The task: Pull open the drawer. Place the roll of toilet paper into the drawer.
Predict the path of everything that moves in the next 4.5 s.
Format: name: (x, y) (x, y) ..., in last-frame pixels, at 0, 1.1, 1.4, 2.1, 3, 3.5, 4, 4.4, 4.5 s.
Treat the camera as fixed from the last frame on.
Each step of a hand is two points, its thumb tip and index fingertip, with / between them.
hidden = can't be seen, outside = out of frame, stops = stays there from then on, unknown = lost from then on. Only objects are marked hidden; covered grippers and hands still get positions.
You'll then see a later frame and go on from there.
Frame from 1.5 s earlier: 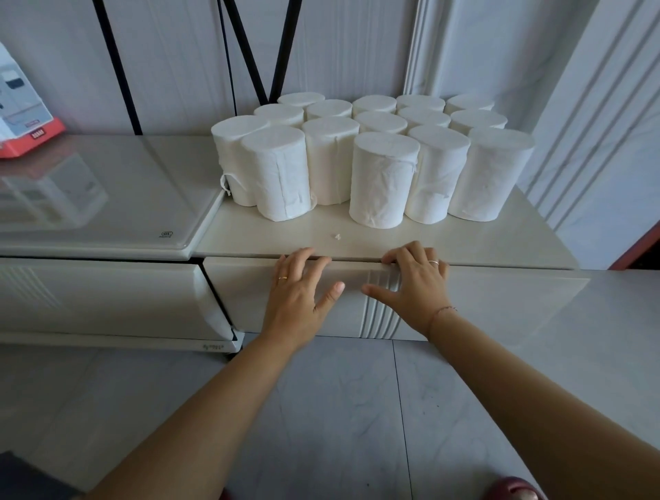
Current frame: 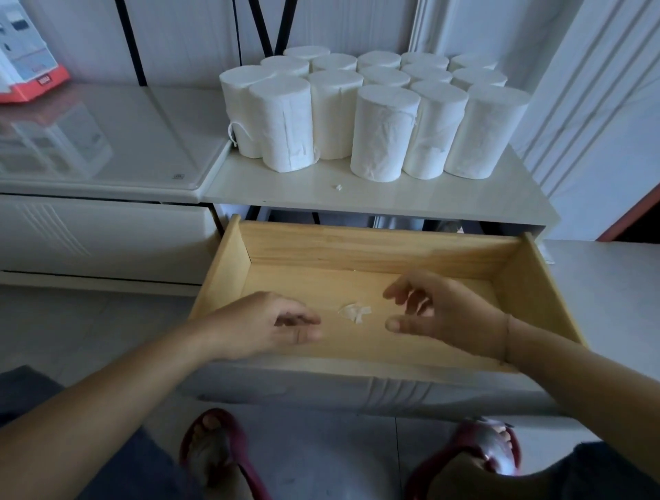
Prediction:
white toilet paper roll: (384, 133) (343, 166) (313, 256) (289, 263) (267, 251) (267, 252) (269, 253) (269, 251) (269, 247)
white toilet paper roll: (284, 124) (284, 124) (284, 124) (284, 124) (275, 124) (297, 155) (323, 263) (313, 285) (294, 296)
left hand: (322, 334)/(326, 326) (258, 229)/(248, 206) (252, 223)/(248, 206) (254, 220)/(253, 208) (259, 227)/(255, 208) stops
right hand: (387, 330)/(383, 304) (328, 154)/(354, 123) (300, 261)/(317, 227) (294, 246)/(306, 256) (251, 120)/(274, 85) (277, 154)/(307, 125) (306, 277)/(327, 234) (313, 268)/(329, 277) (297, 280)/(312, 293)

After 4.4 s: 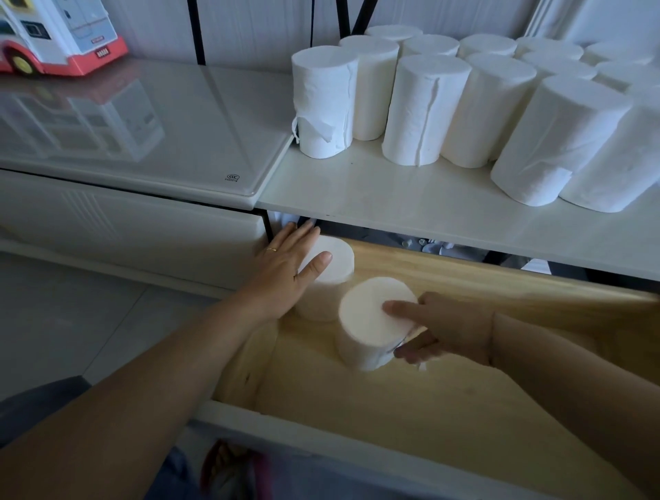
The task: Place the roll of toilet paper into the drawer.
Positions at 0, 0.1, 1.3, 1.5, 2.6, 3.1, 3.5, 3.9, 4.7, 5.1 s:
white toilet paper roll: (326, 275) (327, 271) (321, 264) (321, 265) (326, 258) stops
white toilet paper roll: (373, 323) (350, 335) (307, 324) stops
white toilet paper roll: (424, 109) (424, 109) (424, 109) (424, 109) (424, 109) (413, 114) (406, 122) (414, 177) (398, 358) (320, 386)
left hand: (323, 253)/(317, 223) (323, 252)/(317, 223) (303, 228)/(312, 221) (309, 232)/(316, 221) (320, 247)/(313, 221) (323, 250)/(314, 221) stops
right hand: (381, 308)/(393, 315) (361, 322)/(372, 333) (310, 347)/(322, 281) (315, 345)/(328, 286) (406, 142)/(446, 98) (398, 88)/(435, 66) (405, 117)/(428, 74) (413, 177)/(445, 123) (411, 344)/(397, 323) (330, 386)/(341, 368)

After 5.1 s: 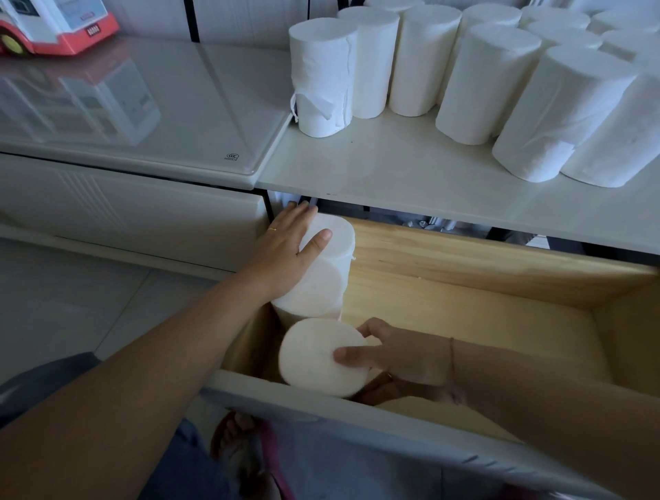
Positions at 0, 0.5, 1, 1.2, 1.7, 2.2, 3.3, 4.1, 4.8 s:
white toilet paper roll: (324, 358) (286, 349) (288, 359) stops
white toilet paper roll: (561, 113) (561, 113) (561, 113) (552, 111) (494, 160) (411, 281) (391, 264) stops
white toilet paper roll: (486, 85) (486, 85) (486, 85) (486, 85) (486, 85) (486, 85) (486, 85) (468, 96) (481, 316)
left hand: (325, 230)/(314, 202) (325, 228)/(315, 202) (372, 260)/(362, 216) (370, 259)/(361, 216) (371, 258)/(361, 213) (370, 256)/(360, 215) (387, 246)/(381, 201) (379, 245)/(374, 195) (388, 266)/(384, 217)
right hand: (333, 357)/(343, 342) (287, 347)/(307, 340) (553, 115)/(628, 72) (540, 101)/(600, 56) (484, 161)/(541, 104) (413, 301)/(429, 258) (461, 137)/(485, 117) (460, 86)/(496, 49) (472, 338)/(490, 292)

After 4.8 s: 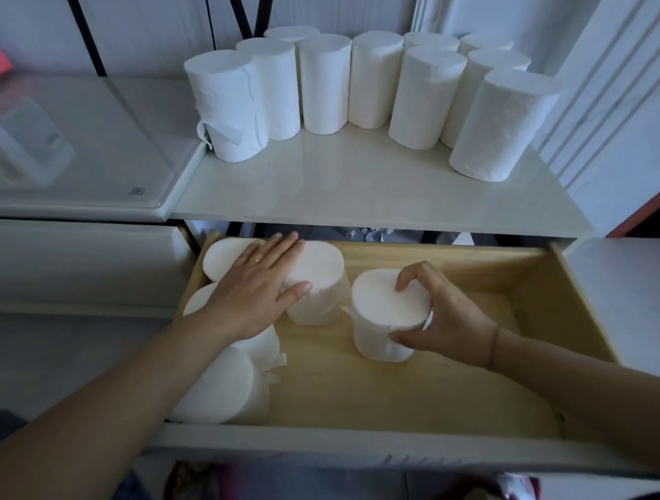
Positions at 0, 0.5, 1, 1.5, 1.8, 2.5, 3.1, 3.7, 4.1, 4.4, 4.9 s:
white toilet paper roll: (388, 314) (374, 320) (304, 329) (311, 327) stops
white toilet paper roll: (502, 125) (502, 125) (502, 125) (502, 125) (505, 121) (420, 270) (394, 334) (296, 388) (299, 380) stops
left hand: (306, 279)/(301, 233) (305, 276)/(302, 233) (306, 274)/(302, 233) (328, 276)/(326, 231) (328, 282)/(327, 237) (330, 283)/(327, 235) (331, 281)/(327, 235) (330, 283)/(326, 236) (292, 245)/(282, 203) (260, 221)/(246, 183) (262, 226)/(246, 185)
right hand: (392, 335)/(399, 290) (389, 303)/(379, 297) (312, 319)/(319, 311) (491, 139)/(539, 108) (500, 101)/(551, 54) (417, 286)/(440, 233) (411, 323)/(396, 310) (312, 389)/(315, 390) (310, 269)/(343, 287) (232, 118)/(258, 66) (197, 90)/(219, 56)

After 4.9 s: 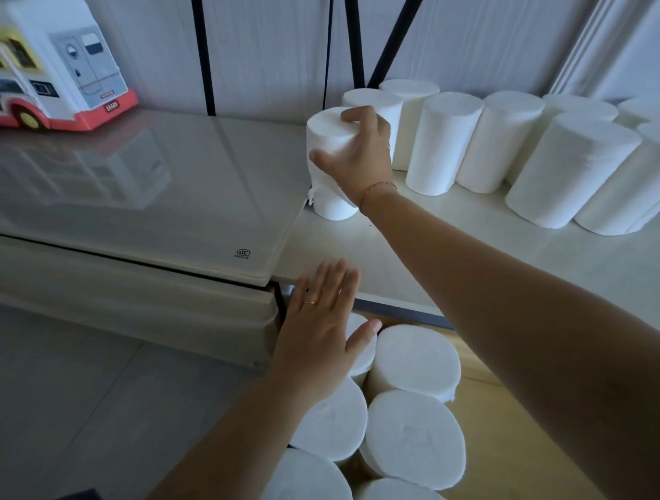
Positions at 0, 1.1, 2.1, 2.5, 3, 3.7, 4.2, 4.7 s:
white toilet paper roll: (335, 163) (538, 436) (501, 395) (515, 395) stops
white toilet paper roll: (627, 186) (627, 186) (627, 186) (627, 186) (642, 181) outside (600, 456) (523, 475)
left hand: (374, 316)/(354, 259) (470, 428)/(460, 346) (471, 428)/(460, 347) (519, 388)/(514, 316) (524, 342)/(503, 292) (525, 394)/(511, 320) (509, 420)/(491, 346) (510, 423)/(488, 346)
right hand: (315, 150)/(342, 116) (513, 450)/(553, 394) (502, 387)/(506, 393) (615, 294)/(642, 282) (638, 159)/outside outside (586, 489)/(627, 398) (560, 474)/(557, 461)

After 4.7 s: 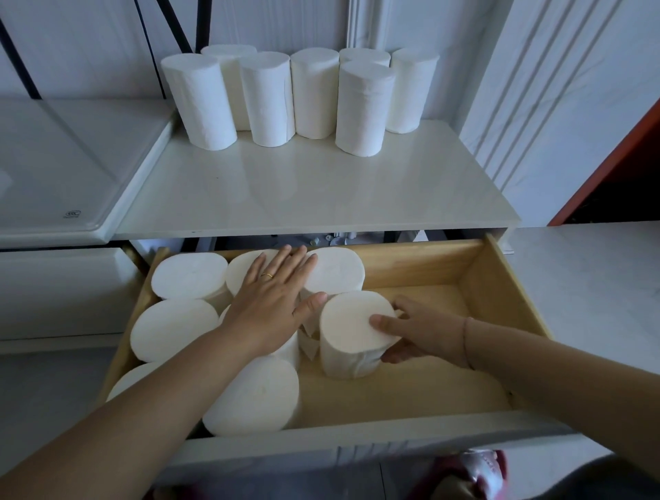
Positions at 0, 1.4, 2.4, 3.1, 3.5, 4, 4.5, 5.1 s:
white toilet paper roll: (355, 333) (336, 332) stops
white toilet paper roll: (363, 109) (359, 109) (420, 323) (401, 384) (340, 390) stops
white toilet paper roll: (410, 90) (410, 90) (410, 90) (410, 90) (410, 90) (410, 90) (410, 90) (404, 103)
left hand: (321, 290)/(313, 247) (331, 231)/(321, 197) (339, 302)/(331, 253) (339, 303)/(332, 254) (340, 301)/(332, 253) (336, 223)/(326, 183) (360, 180)/(353, 150) (361, 191)/(353, 164)
right hand: (367, 318)/(375, 316) (349, 91)/(366, 67) (428, 342)/(417, 287) (416, 382)/(397, 362) (354, 392)/(358, 392) (371, 158)/(384, 141) (396, 82)/(429, 40) (396, 90)/(422, 64)

